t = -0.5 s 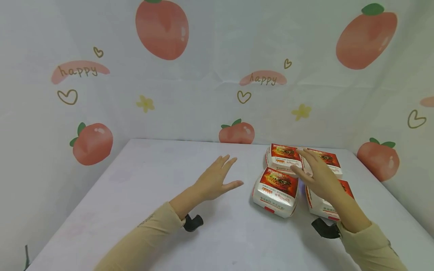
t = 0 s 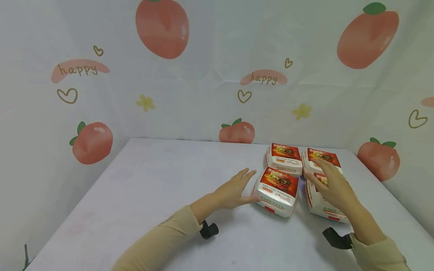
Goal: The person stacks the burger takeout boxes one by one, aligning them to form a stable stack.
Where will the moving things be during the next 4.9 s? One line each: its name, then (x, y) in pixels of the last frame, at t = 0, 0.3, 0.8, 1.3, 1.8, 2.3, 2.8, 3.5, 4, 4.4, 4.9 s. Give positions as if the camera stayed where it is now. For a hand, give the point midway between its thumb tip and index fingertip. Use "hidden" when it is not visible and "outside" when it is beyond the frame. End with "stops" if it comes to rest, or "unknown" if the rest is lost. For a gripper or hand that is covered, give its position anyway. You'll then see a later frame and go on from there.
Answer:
red and white burger box: (277, 191) (277, 191) (277, 191) (277, 191) (272, 190) (259, 186) (238, 180) (225, 179) (225, 180) stops
left hand: (257, 186) (265, 189) (270, 191) (272, 194) (267, 192) (253, 189) (231, 184) (218, 184) (216, 181) (212, 181) (211, 182)
right hand: (310, 167) (319, 172) (334, 178) (340, 181) (337, 183) (334, 185) (334, 185) (334, 184) (333, 190) (332, 192) (329, 189)

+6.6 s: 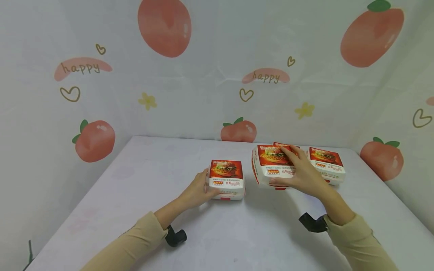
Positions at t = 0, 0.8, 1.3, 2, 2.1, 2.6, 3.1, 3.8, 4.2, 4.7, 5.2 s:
red and white burger box: (275, 165) (257, 162) (246, 163) (237, 164) (236, 164) (232, 165) (230, 165) stops
right hand: (276, 164) (256, 161) (245, 162) (235, 162) (234, 163) (230, 162) (228, 161) stops

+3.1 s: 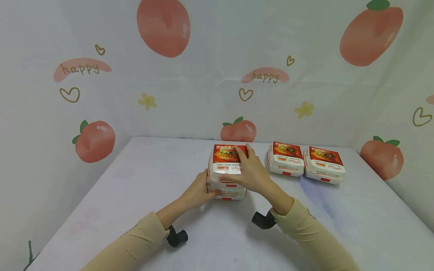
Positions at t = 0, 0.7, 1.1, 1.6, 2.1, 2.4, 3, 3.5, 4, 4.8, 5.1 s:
left hand: (219, 181) (215, 182) (215, 182) (215, 182) (216, 183) (211, 178) (209, 172) stops
right hand: (227, 161) (226, 162) (225, 162) (224, 161) (224, 161) (225, 161) (241, 151) (266, 151) (287, 156) (325, 160) (336, 164)

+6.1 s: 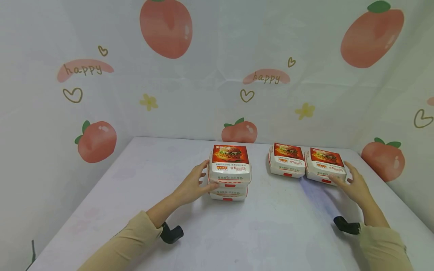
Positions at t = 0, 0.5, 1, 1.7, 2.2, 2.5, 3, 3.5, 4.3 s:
red and white burger box: (325, 166) (325, 166) (325, 165) (328, 163) (330, 161) (329, 158) (326, 157) (327, 153) (321, 148)
right hand: (339, 169) (334, 168) (335, 169) (338, 167) (340, 165) (341, 163) (338, 161) (338, 158) (333, 153)

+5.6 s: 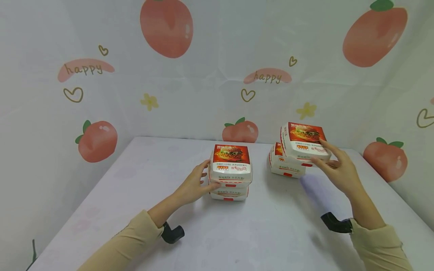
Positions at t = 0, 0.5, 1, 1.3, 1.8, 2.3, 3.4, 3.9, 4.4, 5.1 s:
red and white burger box: (304, 144) (300, 141) (296, 140) (293, 140) (287, 140) (281, 139) (261, 141) (253, 143) (248, 144) (241, 145)
right hand: (318, 149) (313, 147) (308, 146) (305, 145) (299, 146) (292, 145) (272, 146) (264, 147) (257, 148) (250, 150)

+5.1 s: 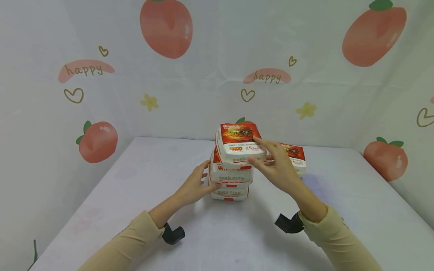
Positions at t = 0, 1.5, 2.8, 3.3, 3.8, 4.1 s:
red and white burger box: (241, 145) (234, 147) stops
right hand: (249, 150) (241, 151) stops

